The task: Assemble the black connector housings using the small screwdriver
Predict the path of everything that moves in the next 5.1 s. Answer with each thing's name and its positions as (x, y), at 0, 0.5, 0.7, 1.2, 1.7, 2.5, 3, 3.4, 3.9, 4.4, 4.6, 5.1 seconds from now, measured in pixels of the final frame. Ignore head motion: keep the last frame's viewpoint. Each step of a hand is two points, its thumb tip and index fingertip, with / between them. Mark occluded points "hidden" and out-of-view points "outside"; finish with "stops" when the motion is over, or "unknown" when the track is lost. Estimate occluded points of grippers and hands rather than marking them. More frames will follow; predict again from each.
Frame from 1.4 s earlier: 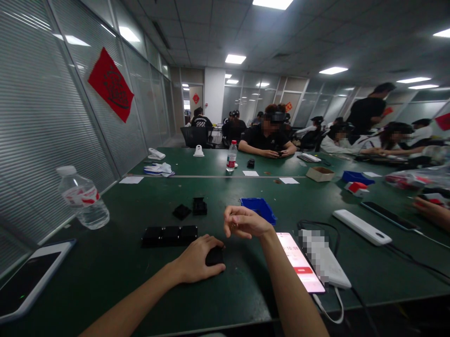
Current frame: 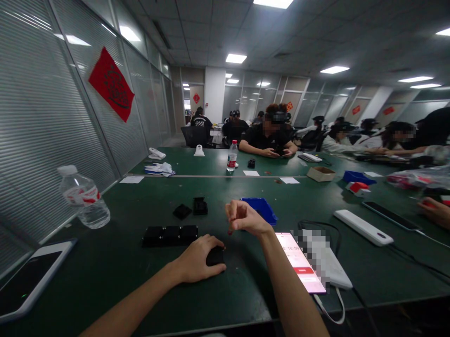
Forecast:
right hand: (232, 227)/(235, 218) (232, 226)/(233, 218) (233, 225)/(230, 218) (232, 235)/(227, 223) (229, 234)/(233, 219) (230, 221)/(223, 219) (231, 215)/(229, 216) (233, 220)/(228, 220) (230, 213)/(229, 213) (229, 214)/(220, 212) (230, 224)/(224, 215) (222, 243)/(216, 237)

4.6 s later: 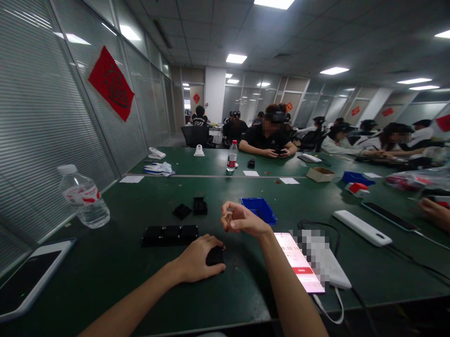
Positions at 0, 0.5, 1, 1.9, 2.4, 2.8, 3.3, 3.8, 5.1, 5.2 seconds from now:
right hand: (230, 224)/(224, 215) (222, 243)/(216, 236) (224, 244)/(221, 236) (223, 242)/(216, 236) (223, 242)/(219, 237) (227, 242)/(216, 229) (222, 236)/(214, 234) (225, 241)/(218, 228) (225, 238)/(223, 232) (225, 238)/(220, 232)

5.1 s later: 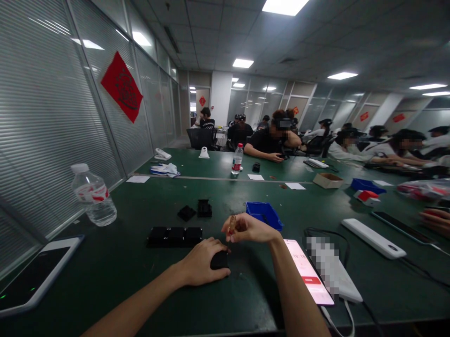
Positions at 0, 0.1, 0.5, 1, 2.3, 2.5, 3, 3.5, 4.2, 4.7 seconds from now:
small screwdriver with amber handle: (231, 227) (231, 229) (234, 228) (232, 229) (225, 220) (225, 220) (227, 225) stops
right hand: (230, 243)/(228, 237) (230, 243)/(225, 236) (228, 245)/(225, 241) (230, 242)/(217, 231) (229, 229)/(220, 226) (227, 228)/(220, 226) (228, 217)/(220, 210) (235, 209)/(229, 202) (257, 211)/(253, 207) (257, 219)/(254, 212)

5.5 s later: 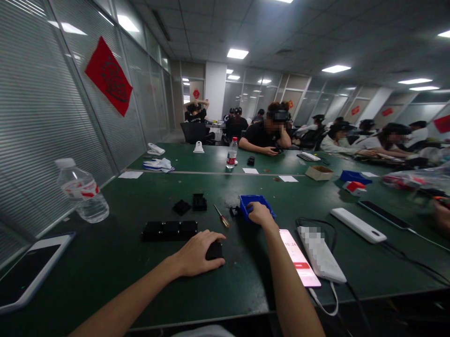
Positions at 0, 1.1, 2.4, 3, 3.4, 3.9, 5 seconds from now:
left hand: (223, 262)/(226, 240) (223, 262)/(226, 239) (216, 242)/(217, 236) (211, 235)/(211, 229) (211, 235)/(211, 231) (210, 236)/(210, 233) (211, 238)/(213, 237)
right hand: (251, 217)/(245, 207) (252, 218)/(243, 209) (220, 227)/(213, 210) (215, 236)/(206, 217) (215, 235)/(205, 219) (217, 237)/(205, 225) (218, 242)/(205, 228)

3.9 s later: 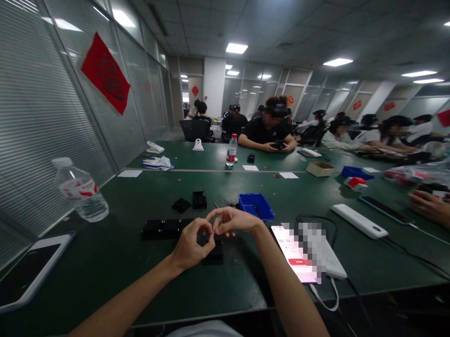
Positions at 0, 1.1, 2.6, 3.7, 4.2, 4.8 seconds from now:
tiny silver screw: (213, 231) (216, 234) hidden hidden (223, 251) (223, 251)
left hand: (210, 234)/(210, 231) (211, 236)/(213, 234) (214, 257)/(222, 242) (220, 253)/(222, 241) (220, 254)/(222, 241) (221, 256)/(223, 244)
right hand: (217, 234)/(205, 223) (218, 240)/(205, 226) (229, 255)/(208, 229) (226, 254)/(207, 229) (222, 243)/(210, 228) (221, 233)/(215, 227)

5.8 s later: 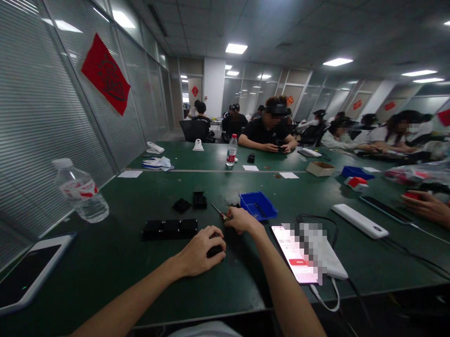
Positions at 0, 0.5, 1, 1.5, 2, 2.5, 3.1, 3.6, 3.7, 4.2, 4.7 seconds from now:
small screwdriver with amber handle: (222, 214) (225, 208) (231, 203) (227, 226) (227, 226) (227, 226) (230, 230) (229, 227) (230, 227) (230, 229) (232, 232)
right hand: (226, 226)/(226, 220) (224, 213)/(226, 209) (234, 188)/(230, 189) (232, 212)/(226, 227) (230, 213)/(225, 228) (230, 214)/(225, 227) (234, 221)/(225, 231) (234, 218)/(227, 221) (233, 219)/(227, 221) (237, 229)/(231, 222) (238, 227)/(230, 230)

